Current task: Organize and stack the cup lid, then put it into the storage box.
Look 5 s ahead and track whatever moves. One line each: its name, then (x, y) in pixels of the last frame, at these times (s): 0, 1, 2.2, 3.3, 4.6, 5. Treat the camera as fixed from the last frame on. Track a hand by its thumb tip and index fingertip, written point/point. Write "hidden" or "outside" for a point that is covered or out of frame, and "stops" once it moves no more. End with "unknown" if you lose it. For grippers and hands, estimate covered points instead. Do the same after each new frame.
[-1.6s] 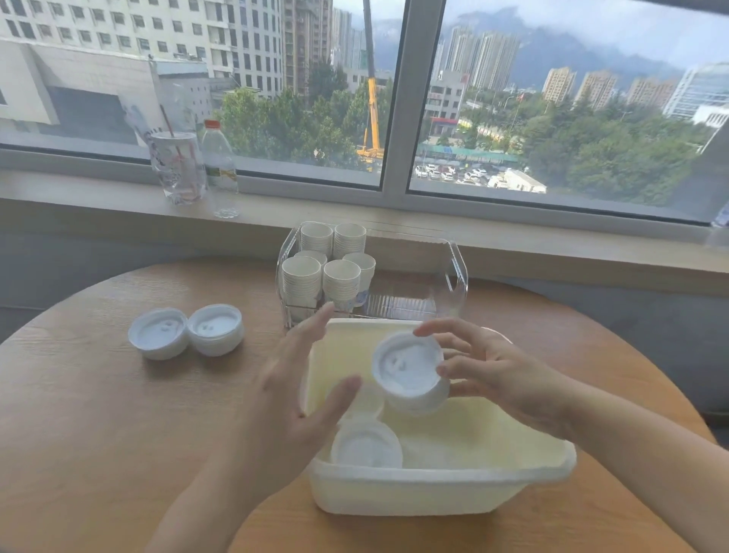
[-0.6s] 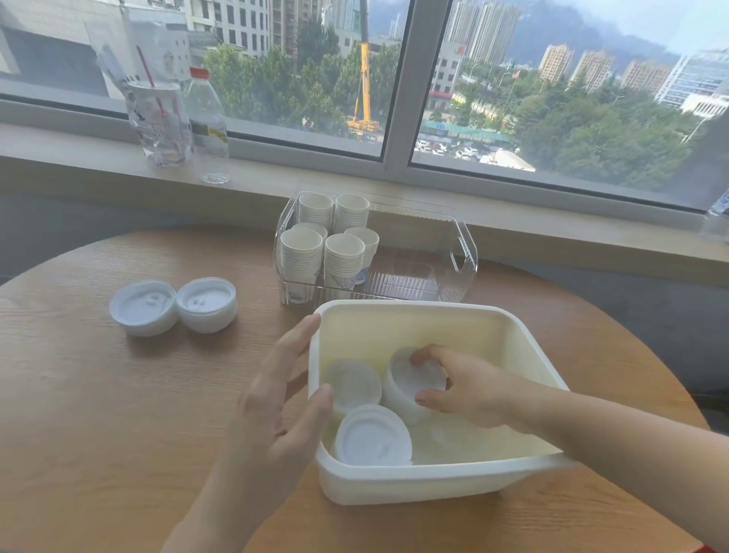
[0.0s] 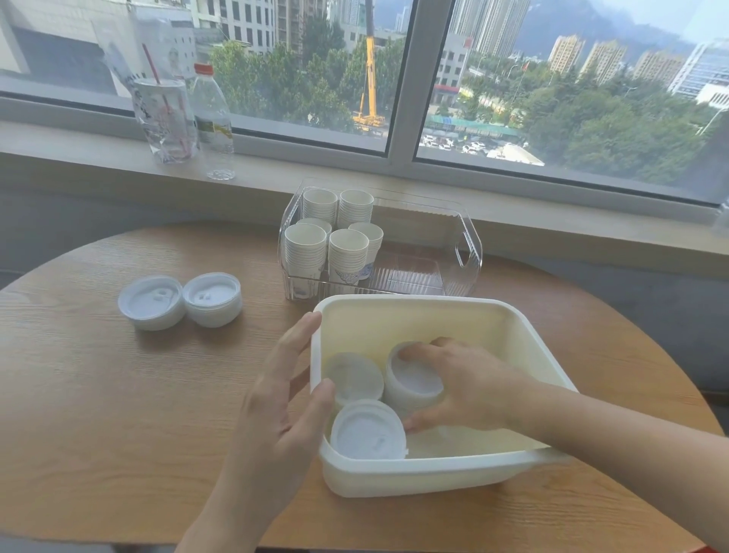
stack of white cup lids: (213, 298) (205, 292) (253, 243) (440, 341) (446, 445) (446, 427)
left hand: (326, 385)/(324, 318) (226, 315)/(173, 275) (289, 271)/(224, 200) (447, 385)/(410, 284) (407, 465)/(330, 351) (403, 435)/(331, 324)
right hand: (400, 429)/(398, 350) (264, 287)/(255, 250) (272, 223)/(260, 187) (463, 351)/(439, 292) (470, 471)/(424, 393) (463, 426)/(425, 374)

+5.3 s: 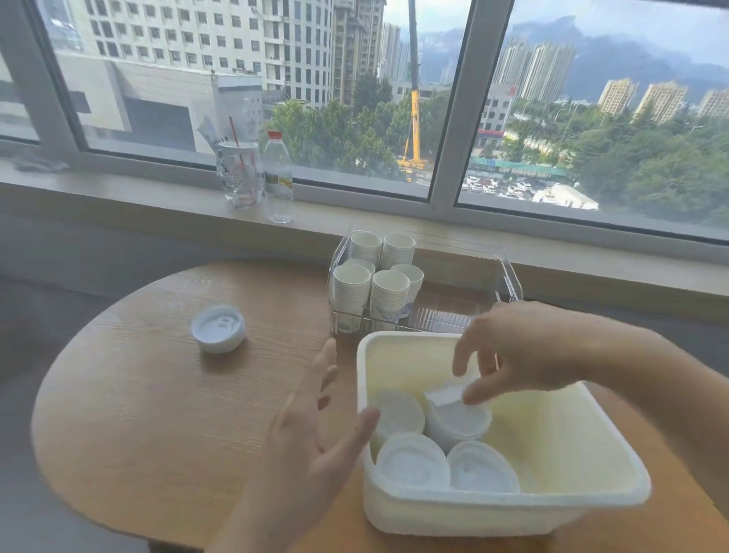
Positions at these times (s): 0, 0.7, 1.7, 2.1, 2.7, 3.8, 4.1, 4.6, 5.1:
stack of white cup lids: (458, 413) (458, 413) (458, 413) (458, 413) (458, 413) (458, 413) (498, 415) (591, 393) (593, 343)
stack of white cup lids: (482, 471) (482, 471) (482, 471) (482, 471) (482, 471) (482, 471) (517, 463) (618, 426) hidden
stack of white cup lids: (219, 327) (219, 327) (362, 313) (456, 347) (401, 391) (411, 416) (465, 418) (575, 386) (579, 326)
cream plastic storage box: (492, 436) (492, 436) (492, 436) (492, 436) (492, 436) (492, 436) (486, 422) (577, 402) (580, 356)
left hand: (378, 414)/(333, 332) (248, 346)/(191, 294) (385, 354)/(335, 265) (468, 384)/(432, 292) (376, 411)/(351, 337) (426, 490)/(372, 367) (481, 494)/(415, 360) (598, 427)/(524, 331) (569, 325)/(529, 289)
right hand: (459, 399)/(450, 373) (302, 328)/(287, 300) (388, 329)/(361, 281) (483, 377)/(455, 315) (415, 410)/(398, 362) (487, 431)/(467, 357) (551, 483)/(526, 391) (696, 437)/(636, 408) (650, 356)/(629, 347)

